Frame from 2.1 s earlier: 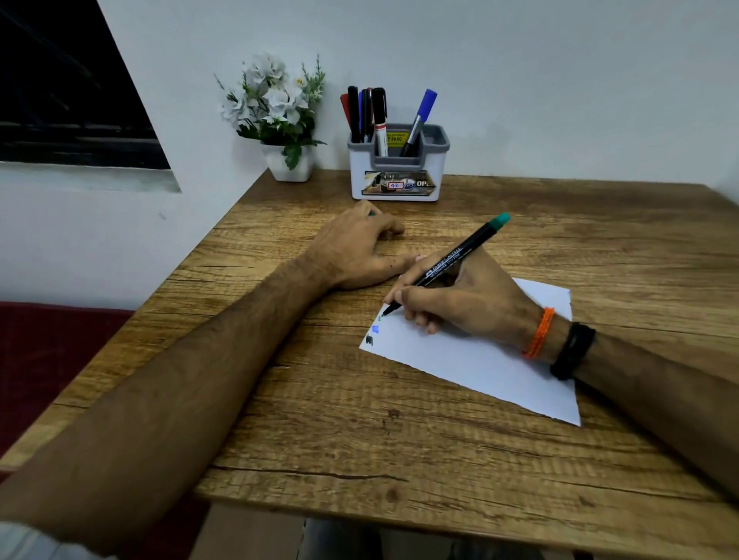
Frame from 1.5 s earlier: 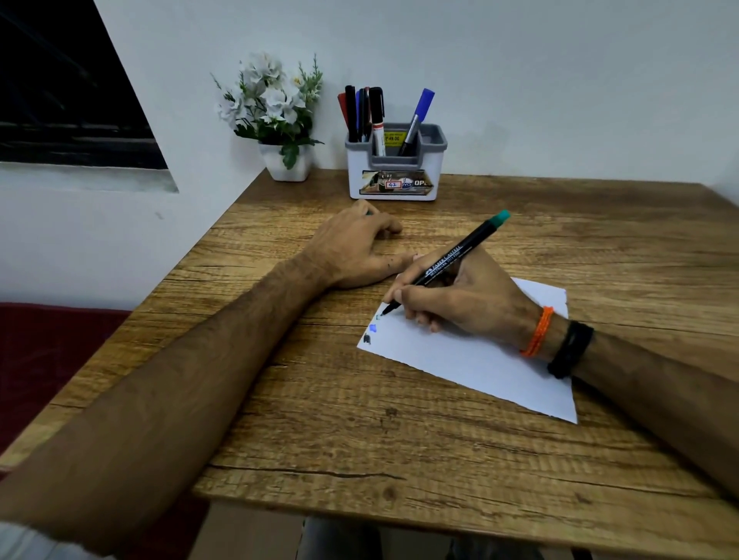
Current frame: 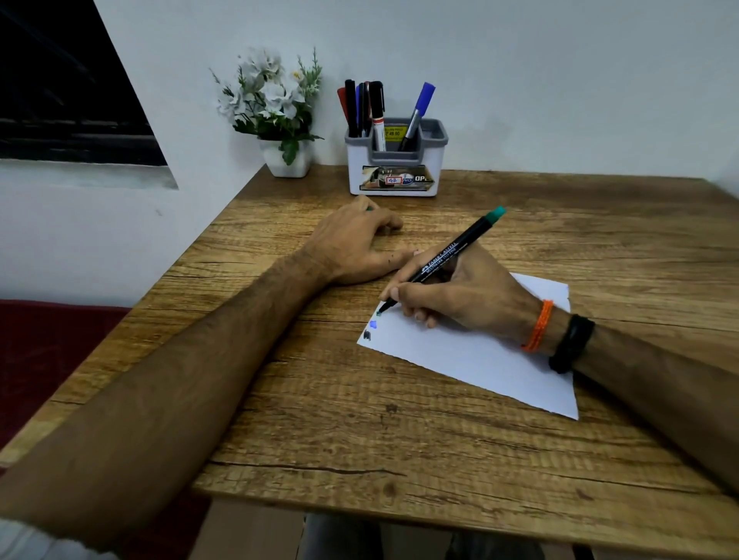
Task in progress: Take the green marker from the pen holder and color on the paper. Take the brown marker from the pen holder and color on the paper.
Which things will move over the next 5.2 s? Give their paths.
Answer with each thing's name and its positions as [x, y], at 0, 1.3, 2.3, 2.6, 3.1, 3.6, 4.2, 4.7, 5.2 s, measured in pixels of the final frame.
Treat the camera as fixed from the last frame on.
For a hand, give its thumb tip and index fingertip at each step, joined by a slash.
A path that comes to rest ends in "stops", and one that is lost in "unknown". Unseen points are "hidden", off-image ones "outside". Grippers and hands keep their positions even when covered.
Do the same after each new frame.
green marker: [442, 260] [504, 194] [458, 205] [435, 195] [454, 199] [476, 154] [459, 42] [445, 101] [449, 109]
green marker cap: hidden [402, 204] [405, 198] [394, 181] [434, 148] [480, 114] [472, 5] [451, 85] [458, 98]
left hand: [412, 247]/[401, 222] [414, 215]/[423, 199] [408, 175]/[412, 204] [402, 167]/[406, 173] [449, 171]/[406, 132] [413, 217]/[388, 193] [411, 226]/[389, 207] stops
right hand: [395, 288]/[389, 295] [481, 191]/[449, 194] [460, 196]/[464, 221] [445, 206]/[444, 213] [423, 218]/[445, 94] [447, 170]/[486, 74] [439, 61]/outside [437, 88]/[442, 57] [350, 94]/[360, 76]

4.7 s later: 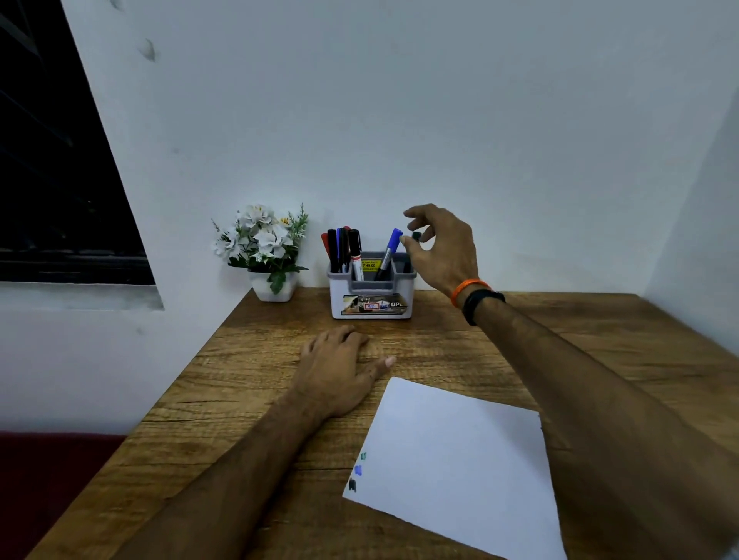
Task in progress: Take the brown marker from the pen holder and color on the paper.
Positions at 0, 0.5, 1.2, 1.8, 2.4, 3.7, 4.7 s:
dark brown marker: [334, 260] [334, 260] [345, 229] [428, 361] [435, 325] [438, 344] [432, 389]
dark brown marker cap: [333, 241] [333, 241] [352, 202] [402, 318] [384, 330] [349, 358] hidden
left hand: [390, 354]/[369, 333] [390, 354]/[367, 334] [391, 353]/[368, 334] [390, 303]/[399, 308] [377, 325]/[379, 317] [396, 375]/[382, 352] [389, 392]/[387, 359]
right hand: [405, 239]/[407, 216] [332, 242]/[341, 227] [341, 213]/[358, 201] [411, 328]/[408, 321] [426, 323]/[424, 323] [433, 324]/[402, 340] [385, 418]/[373, 418]

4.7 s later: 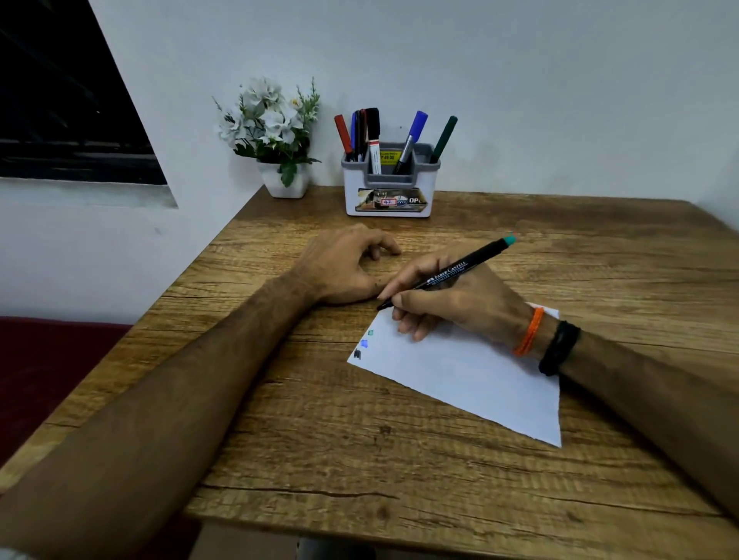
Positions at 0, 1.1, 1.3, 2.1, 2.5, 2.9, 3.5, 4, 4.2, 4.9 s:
dark brown marker: [447, 274] [440, 278] [440, 278] [440, 277] [442, 276] [459, 261] [480, 226] [456, 226] [437, 229] [424, 234]
dark brown marker cap: hidden hidden hidden hidden hidden hidden [371, 223] [383, 225] [389, 226] [393, 225]
left hand: [401, 278]/[402, 251] [405, 272]/[402, 249] [406, 272]/[402, 250] [406, 272]/[402, 250] [407, 272]/[402, 248] [404, 277]/[402, 250] [381, 233]/[392, 216] [394, 231]/[406, 217] [399, 230]/[404, 216] [389, 186]/[396, 223]
right hand: [396, 299]/[384, 299] [391, 305]/[387, 307] [391, 305]/[387, 307] [390, 305]/[388, 308] [392, 304]/[390, 307] [400, 285]/[394, 290] [455, 212]/[431, 217] [449, 214]/[441, 221] [444, 215]/[431, 218] [433, 225]/[438, 241]

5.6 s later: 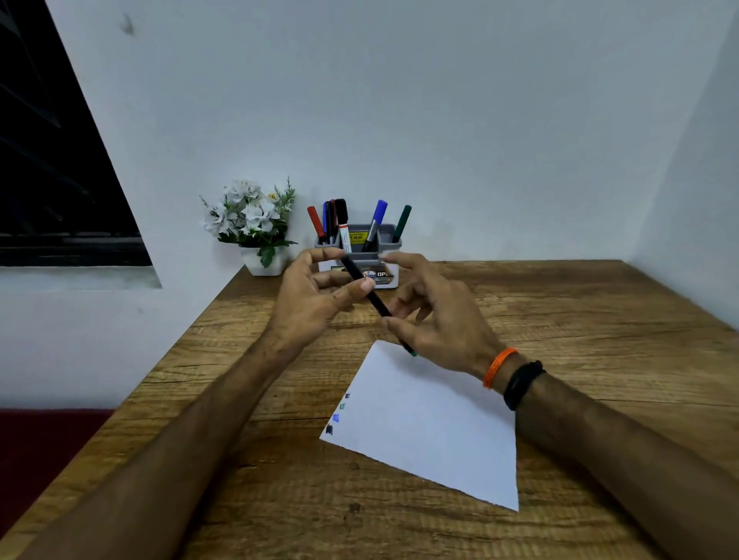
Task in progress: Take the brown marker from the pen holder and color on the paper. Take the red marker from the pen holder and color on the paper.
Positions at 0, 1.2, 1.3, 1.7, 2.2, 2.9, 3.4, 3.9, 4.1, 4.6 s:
dark brown marker: [380, 305] [395, 190] [392, 196] [390, 225] [396, 229] stops
red marker: [321, 234] [321, 234] [321, 234] [321, 234] [321, 234] [330, 223] [386, 279] [388, 312] [399, 293] [412, 301]
dark brown marker cap: [354, 271] [397, 159] [394, 165] [391, 208] [401, 214] stops
red marker cap: [315, 219] [315, 219] [315, 219] [315, 219] [315, 219] [327, 201] [366, 236] [358, 289] [356, 293] hidden
left hand: [370, 285]/[345, 254] [367, 317]/[347, 300] [367, 318]/[347, 301] [368, 317]/[347, 301] [366, 319]/[345, 303] [366, 317]/[345, 302] [354, 281]/[352, 283] [362, 292]/[360, 291] [359, 298]/[360, 294] [388, 321]/[391, 321]
right hand: [383, 321]/[382, 255] [389, 201]/[403, 137] [388, 202]/[399, 143] [392, 214]/[394, 193] [318, 229]/[317, 199] [318, 217]/[328, 208] [362, 253]/[366, 242] [382, 331]/[392, 311] [403, 296]/[406, 295] [386, 306]/[387, 314]

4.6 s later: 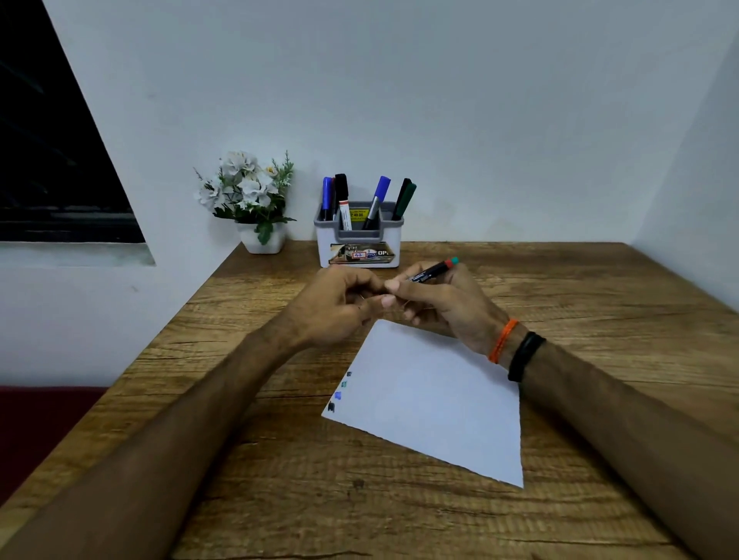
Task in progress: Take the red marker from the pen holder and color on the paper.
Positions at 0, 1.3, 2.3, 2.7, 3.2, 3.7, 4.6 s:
red marker: [416, 278] [426, 283] [408, 317] [407, 319] [407, 317] [405, 312] [402, 310]
left hand: [391, 299]/[394, 299] [372, 309]/[362, 292] [371, 327]/[367, 301] stops
right hand: [390, 283]/[390, 292] [406, 281]/[379, 291] [367, 344]/[365, 348] [365, 346]/[363, 350] [367, 346]/[363, 349] [362, 343]/[362, 345] [362, 342]/[362, 345]

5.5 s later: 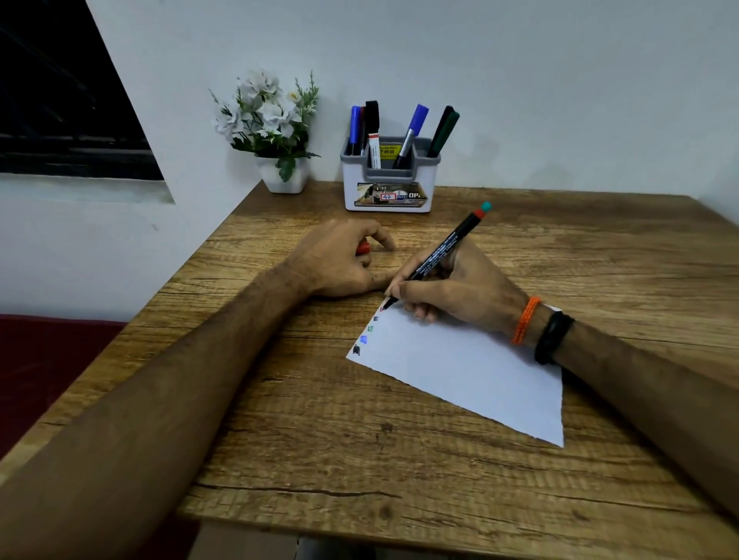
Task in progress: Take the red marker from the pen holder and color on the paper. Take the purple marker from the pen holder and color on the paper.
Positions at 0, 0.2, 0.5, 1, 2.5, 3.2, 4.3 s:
red marker: [438, 255] [439, 253] [466, 223] [476, 212] [422, 224] [436, 209] [424, 136]
red marker cap: [363, 248] [363, 248] [361, 245] [372, 224] [378, 204] [439, 163] [426, 116]
left hand: [398, 273]/[395, 243] [397, 273]/[394, 241] [400, 256]/[391, 234] [386, 232]/[395, 223] [393, 218]/[376, 185] [415, 198]/[389, 179] [397, 236]/[375, 223]
right hand: [395, 286]/[393, 291] [396, 284]/[394, 287] [421, 234]/[405, 246] [446, 206]/[435, 211] [427, 235]/[429, 215] [421, 219]/[442, 118] [425, 127]/[429, 98]

